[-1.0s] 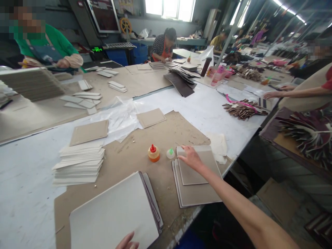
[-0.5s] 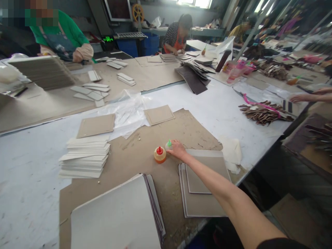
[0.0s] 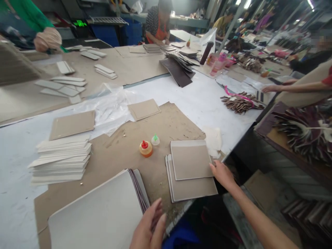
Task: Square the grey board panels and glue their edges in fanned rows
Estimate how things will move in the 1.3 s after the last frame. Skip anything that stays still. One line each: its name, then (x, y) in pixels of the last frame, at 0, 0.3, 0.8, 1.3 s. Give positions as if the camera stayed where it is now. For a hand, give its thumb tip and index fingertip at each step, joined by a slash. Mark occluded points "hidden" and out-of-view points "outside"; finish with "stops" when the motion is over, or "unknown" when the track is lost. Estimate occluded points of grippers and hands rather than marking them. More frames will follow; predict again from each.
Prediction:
left hand: (163, 214)/(162, 201) (181, 190)/(178, 180) (177, 181)/(176, 177) (174, 176)/(172, 174)
right hand: (212, 165)/(213, 165) (211, 169)/(212, 170) (209, 170)/(212, 171) (210, 159)/(209, 162)

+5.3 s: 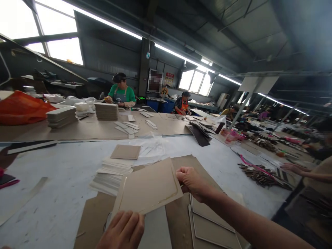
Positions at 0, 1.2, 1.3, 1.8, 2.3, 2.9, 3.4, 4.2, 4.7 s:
brown board sheet: (149, 188) (136, 189) (129, 188) (142, 210) (138, 246) outside outside outside outside
right hand: (173, 178)/(177, 177) (158, 218)/(156, 229) (161, 216)/(162, 227) (170, 220)/(176, 226) (166, 231)/(170, 239) (167, 236)/(169, 243) stops

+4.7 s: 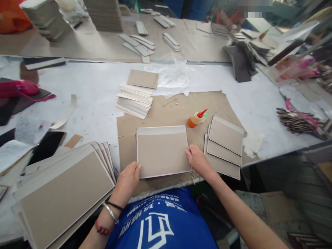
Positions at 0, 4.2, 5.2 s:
brown board sheet: (163, 154) (165, 154) (171, 140)
left hand: (140, 166)/(138, 173) (136, 168)/(136, 154) (140, 148)/(140, 144)
right hand: (187, 151)/(188, 154) (190, 150)/(188, 143) (202, 140)/(195, 137)

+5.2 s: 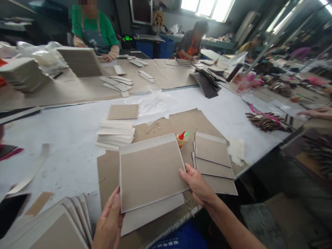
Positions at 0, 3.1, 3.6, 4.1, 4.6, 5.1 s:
brown board sheet: (153, 175) hidden hidden hidden (207, 155) (207, 155)
brown board sheet: (123, 111) hidden hidden (100, 144) (126, 176) (144, 195)

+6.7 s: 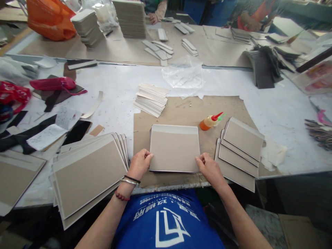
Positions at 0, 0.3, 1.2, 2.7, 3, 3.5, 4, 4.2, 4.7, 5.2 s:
left hand: (152, 154)/(150, 159) (152, 154)/(150, 159) (152, 154)/(150, 159) (152, 154)/(150, 159) (152, 154)/(150, 159) (153, 155)/(153, 152) (167, 173)/(167, 152) (167, 171)/(168, 152) (167, 171)/(168, 152) (165, 169)/(165, 150)
right hand: (197, 158)/(201, 162) (197, 159)/(200, 162) (197, 159)/(199, 161) (198, 158)/(199, 161) (197, 158)/(199, 161) (197, 158)/(199, 161) (197, 159)/(199, 161) (198, 159)/(199, 161) (192, 150)/(196, 147) (177, 149)/(180, 135)

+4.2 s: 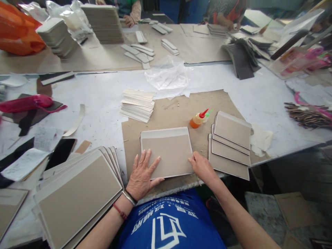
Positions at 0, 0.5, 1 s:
right hand: (191, 159)/(192, 161) (183, 152)/(187, 148) (169, 153)/(170, 138)

